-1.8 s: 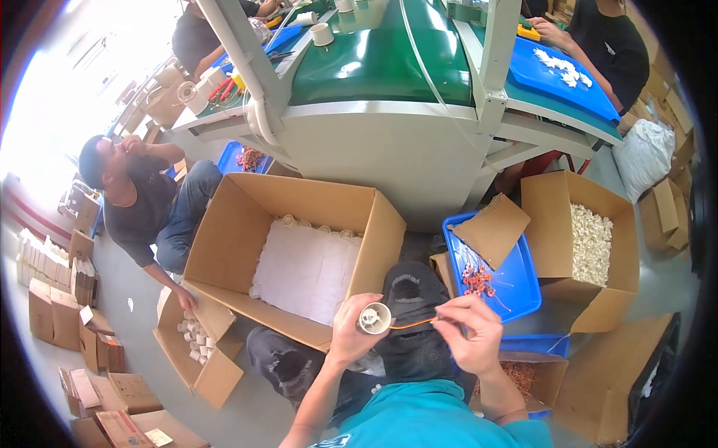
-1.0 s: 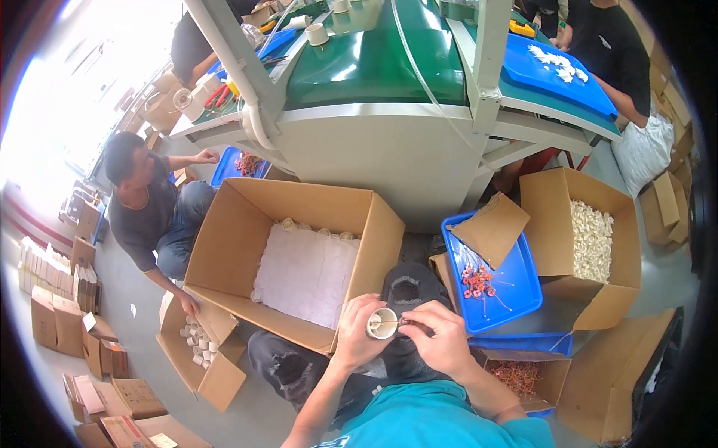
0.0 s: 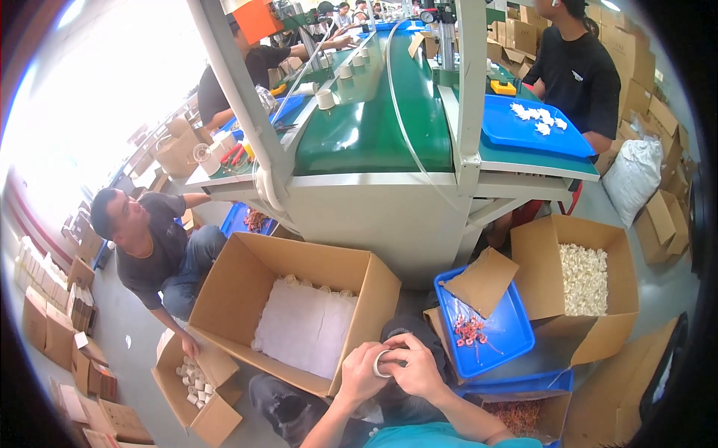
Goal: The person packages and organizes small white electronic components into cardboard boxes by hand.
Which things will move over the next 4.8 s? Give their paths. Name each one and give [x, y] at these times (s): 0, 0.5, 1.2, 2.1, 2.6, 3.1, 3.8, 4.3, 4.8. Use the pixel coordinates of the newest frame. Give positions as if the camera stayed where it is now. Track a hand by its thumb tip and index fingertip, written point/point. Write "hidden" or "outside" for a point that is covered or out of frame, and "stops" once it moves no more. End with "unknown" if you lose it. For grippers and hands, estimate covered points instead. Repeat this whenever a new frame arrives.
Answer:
white cylindrical lamp socket: [383, 364] [383, 363] [390, 361] [393, 363] [395, 366] [383, 363] [403, 356] [386, 285] [316, 127]
left hand: [390, 363]/[387, 348] [391, 363]/[388, 346] [392, 363]/[392, 346] [390, 362]/[394, 348] [393, 365]/[398, 348] [400, 363]/[392, 348] [413, 359]/[411, 341] [395, 298]/[384, 269] [331, 130]/[309, 118]
right hand: [384, 368]/[380, 358] [384, 369]/[381, 359] [387, 365]/[384, 356] [389, 366]/[387, 358] [393, 368]/[391, 360] [388, 365]/[386, 355] [404, 357]/[401, 349] [448, 330]/[454, 317] [473, 349]/[476, 336]

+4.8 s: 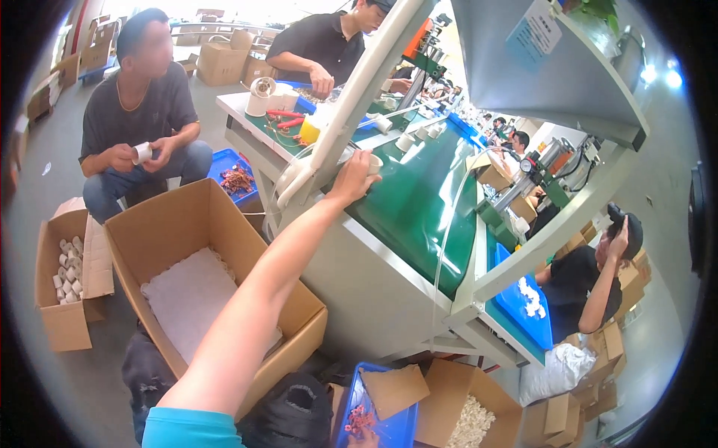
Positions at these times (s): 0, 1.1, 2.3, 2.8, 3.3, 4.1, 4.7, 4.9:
white cylindrical lamp socket: [371, 165] [386, 155] stops
white paper liner sheet: [196, 298] [201, 315] [302, 388] [287, 387] [242, 387] [249, 401] [195, 383] [190, 372]
left hand: [380, 179]/[373, 152] [240, 325]/[230, 300] [274, 389]/[273, 382] [255, 376]/[268, 368] [218, 355]/[239, 353] [216, 367]/[241, 368] [172, 363]/[190, 355] [171, 355]/[186, 348]
right hand: [352, 436]/[360, 427] [354, 439]/[359, 434] [267, 410]/[291, 388] [258, 415]/[265, 397] [336, 412]/[347, 400] [480, 310]/[466, 281] [406, 173]/[384, 164] [412, 165]/[388, 159]

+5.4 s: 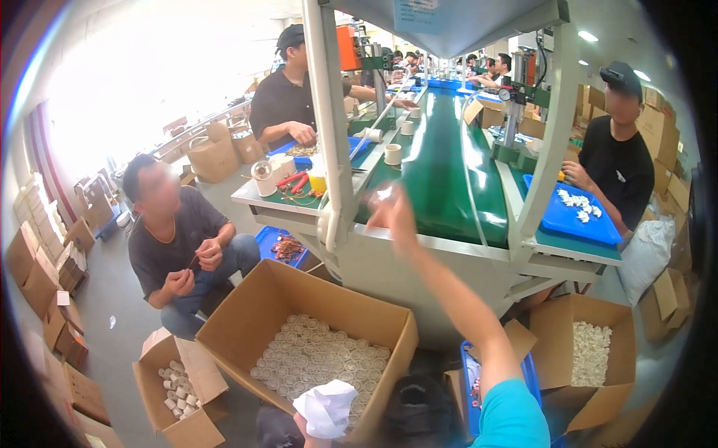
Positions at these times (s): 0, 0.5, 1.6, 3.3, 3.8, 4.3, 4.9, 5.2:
white paper liner sheet: [325, 408] [411, 373] [391, 428] [607, 417] hidden hidden hidden hidden
left hand: [306, 402]/[324, 391] [377, 398]/[388, 370] [384, 393]/[396, 402] [386, 398]/[378, 384] [371, 394]/[368, 378] [388, 410]/[384, 393] outside [359, 356]/[349, 337]
right hand: [385, 206]/[385, 199] [401, 377]/[406, 382] [380, 433]/[385, 400] [610, 403]/[614, 395] unknown

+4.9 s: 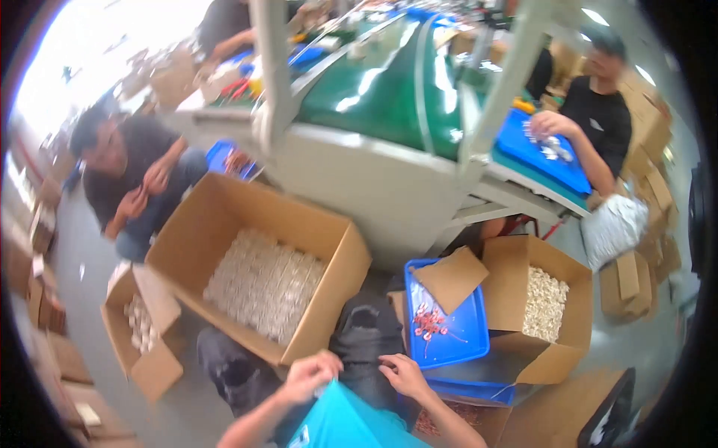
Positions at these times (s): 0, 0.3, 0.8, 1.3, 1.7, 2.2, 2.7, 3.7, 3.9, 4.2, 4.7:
left hand: [340, 393]/[340, 393] [283, 270]/[272, 248] [302, 289]/[303, 283] [336, 271]/[335, 266] [339, 276]/[335, 269] [315, 258]/[312, 259] [325, 273]/[324, 273] [317, 288]/[313, 283] [321, 281]/[317, 276] [334, 291]/[332, 288] [337, 286]/[334, 286]
right hand: [382, 368]/[385, 357] [362, 377]/[376, 387] [368, 368]/[377, 381] [375, 370]/[383, 382] [374, 369]/[382, 381] [372, 367]/[382, 381] [367, 367]/[378, 381] [366, 368]/[377, 381] [368, 366]/[379, 379] [366, 368]/[378, 380] [358, 362]/[372, 376]

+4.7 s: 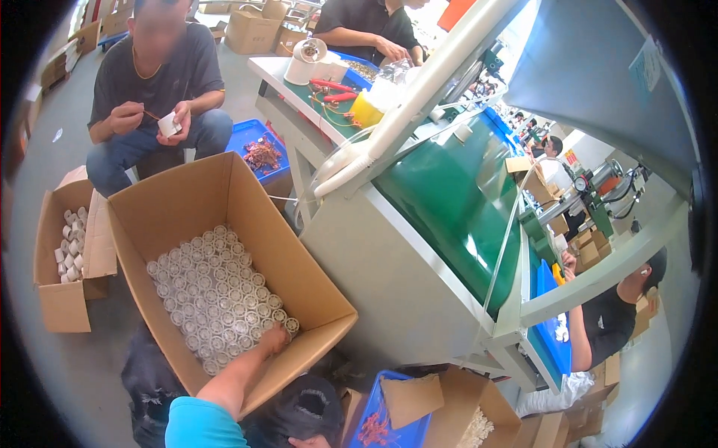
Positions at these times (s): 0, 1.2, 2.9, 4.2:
left hand: [283, 340]/[280, 336] [258, 358]/[256, 354] [248, 354]/[248, 353] [249, 354]/[245, 352]
right hand: [288, 440]/outside [287, 442]/outside [274, 362]/[276, 353] [257, 317]/[259, 317]

